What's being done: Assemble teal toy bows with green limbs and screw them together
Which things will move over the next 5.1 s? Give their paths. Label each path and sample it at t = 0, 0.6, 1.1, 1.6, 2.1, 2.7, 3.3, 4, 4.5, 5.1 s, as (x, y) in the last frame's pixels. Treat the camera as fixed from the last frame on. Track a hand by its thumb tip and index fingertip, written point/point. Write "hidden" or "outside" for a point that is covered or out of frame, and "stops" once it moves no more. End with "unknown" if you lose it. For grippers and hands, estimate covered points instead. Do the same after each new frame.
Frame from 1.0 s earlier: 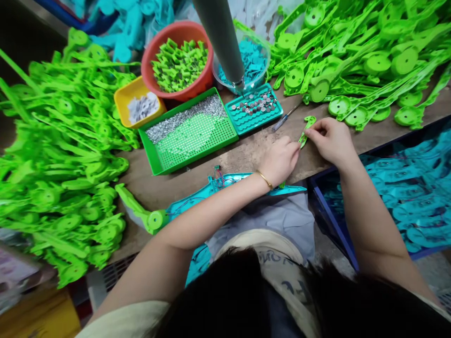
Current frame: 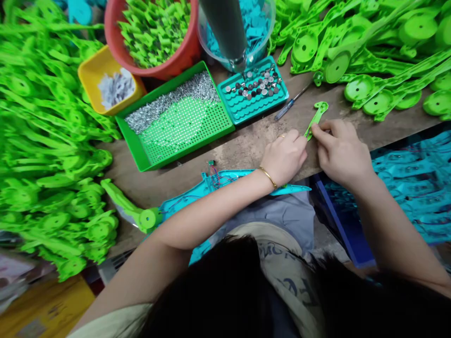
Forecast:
green limb half, hollow shell: (311, 130) (302, 143) (303, 144) (305, 146) (303, 147) (304, 146) (304, 145) (307, 139) (306, 140) (301, 149)
left hand: (300, 146)/(300, 150) (285, 151)/(292, 150) (295, 153)/(298, 155) (301, 154)/(296, 158) (289, 159)/(295, 159) (289, 165)/(291, 162) (289, 167)/(291, 165) (290, 171)/(297, 152) (291, 171)/(300, 151) (284, 178)/(279, 173)
right hand: (316, 143)/(307, 130) (308, 145)/(301, 138) (305, 151)/(298, 148) (301, 158)/(295, 155) (300, 162)/(293, 162) (300, 161)/(300, 164) (298, 172)/(293, 162) (306, 151)/(302, 148) (310, 148)/(307, 144) (299, 162)/(296, 162)

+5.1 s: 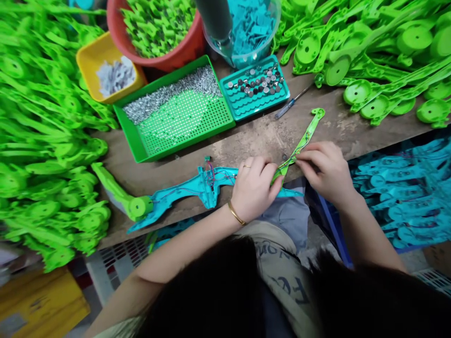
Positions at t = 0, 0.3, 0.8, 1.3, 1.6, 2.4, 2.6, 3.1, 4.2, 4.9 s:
left hand: (281, 175)/(276, 171) (279, 173)/(277, 173) (277, 175)/(277, 173) (264, 178)/(265, 177) (251, 183)/(254, 180) (240, 177)/(252, 177) (239, 173)/(252, 178) (237, 173)/(247, 177) (244, 185)/(246, 178) (293, 197)/(285, 170)
right hand: (297, 161)/(294, 161) (290, 167)/(285, 164) (291, 168)/(287, 167) (282, 167)/(288, 164) (282, 166)/(281, 162) (281, 167)/(281, 163) (282, 167)/(282, 162) (259, 179)/(261, 175) (246, 196)/(252, 181) (293, 161)/(290, 160)

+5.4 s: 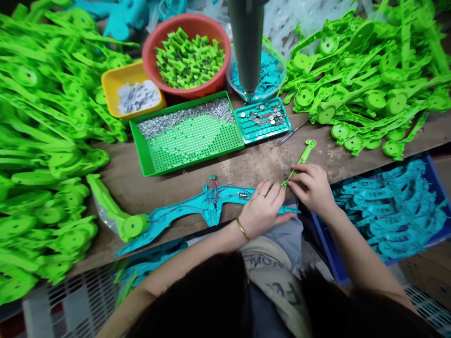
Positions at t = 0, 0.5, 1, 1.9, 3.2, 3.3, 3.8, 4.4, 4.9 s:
green limb half, hollow shell: (297, 168) (290, 164) (292, 160) (287, 168) (288, 167) (287, 165) (295, 174) (291, 180) (292, 180)
clear plastic limb insert: hidden hidden hidden (323, 174) (292, 164) (290, 167) (299, 176) (298, 183) (298, 183)
left hand: (296, 216)/(285, 188) (290, 209)/(281, 182) (292, 207)/(280, 180) (281, 208)/(272, 182) (281, 203)/(286, 182) (282, 203)/(285, 182) (283, 210)/(285, 191) (282, 213)/(286, 191) (283, 214)/(283, 189)
right hand: (289, 181)/(290, 181) (291, 162)/(288, 159) outside (342, 189)/(334, 177) (282, 173)/(301, 176) (292, 153)/(306, 155) (312, 145)/(318, 144) (307, 129)/(312, 106) (380, 80)/(388, 72)

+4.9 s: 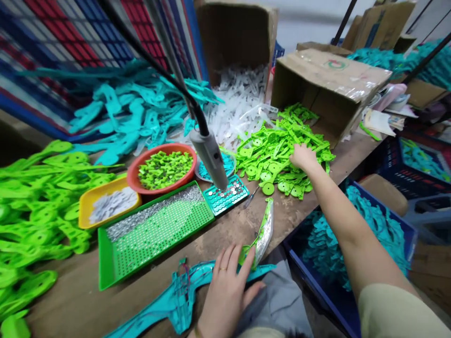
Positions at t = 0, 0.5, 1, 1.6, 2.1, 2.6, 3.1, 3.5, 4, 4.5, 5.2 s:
green limb cover half: hidden hidden hidden hidden hidden hidden hidden (301, 125) (258, 227) (258, 230) (262, 231)
left hand: (260, 276)/(253, 249) (232, 270)/(230, 251) (224, 273)/(223, 259) (226, 285)/(227, 269) (233, 288)/(234, 273) (225, 287)/(228, 273) (222, 305)/(227, 287) (232, 299)/(232, 286) (252, 285)/(238, 260) (250, 282)/(237, 257) (255, 277)/(250, 259)
right hand: (290, 154)/(293, 149) (273, 158)/(278, 153) (290, 129)/(295, 126) (257, 157)/(260, 149) (258, 139)/(257, 133) (250, 147)/(253, 140) (242, 138)/(244, 133) (311, 120)/(291, 114) (246, 259)/(239, 242) (244, 264)/(238, 249) (269, 204)/(270, 193)

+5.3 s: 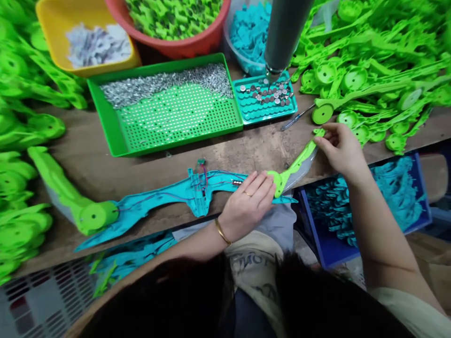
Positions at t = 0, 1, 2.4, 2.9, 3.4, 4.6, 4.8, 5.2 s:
teal toy bow body: (198, 191) (197, 189) (200, 182) (204, 176) (202, 167) (209, 180) stops
clear plastic limb insert: (302, 170) hidden hidden (340, 174) (332, 166) (312, 163) stops
green limb cover half: (296, 164) (332, 153) (350, 167) (339, 165) (332, 157) (307, 157) stops
left hand: (276, 204)/(276, 187) (319, 173)/(308, 181) (293, 189)/(287, 177) (293, 191)/(286, 181) (295, 185)/(286, 174) (135, 172)/(138, 168) (165, 187)/(170, 185) (218, 179)/(212, 171)
right hand: (313, 138)/(319, 126) (313, 159)/(315, 159) (292, 196)/(297, 174) (362, 159)/(340, 151) (316, 182)/(308, 165) (296, 149)/(295, 141) (237, 155)/(234, 152) (219, 157)/(208, 154)

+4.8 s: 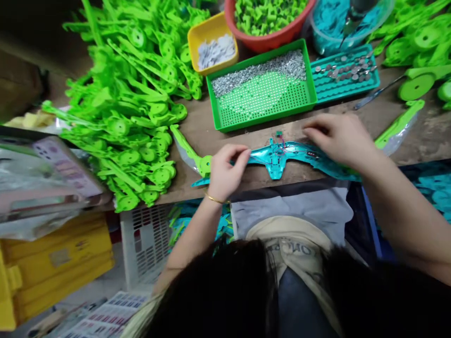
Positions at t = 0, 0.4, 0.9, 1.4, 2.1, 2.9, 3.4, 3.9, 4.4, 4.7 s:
left hand: (249, 150)/(250, 152) (286, 152)/(279, 146) (276, 150)/(283, 144) (284, 161)/(290, 156) (288, 155)/(290, 153) (289, 156)/(292, 154) (287, 155)/(289, 149) (288, 154)/(290, 157) (287, 154)/(288, 157) (285, 155)/(286, 156)
right hand: (308, 129)/(303, 128) (286, 134)/(275, 132) (291, 134)/(287, 135) (299, 148)/(291, 145) (296, 146)/(291, 145) (288, 142)/(285, 143) (291, 143)/(287, 144) (292, 148)/(289, 149) (288, 143)/(285, 143) (287, 145)/(286, 144)

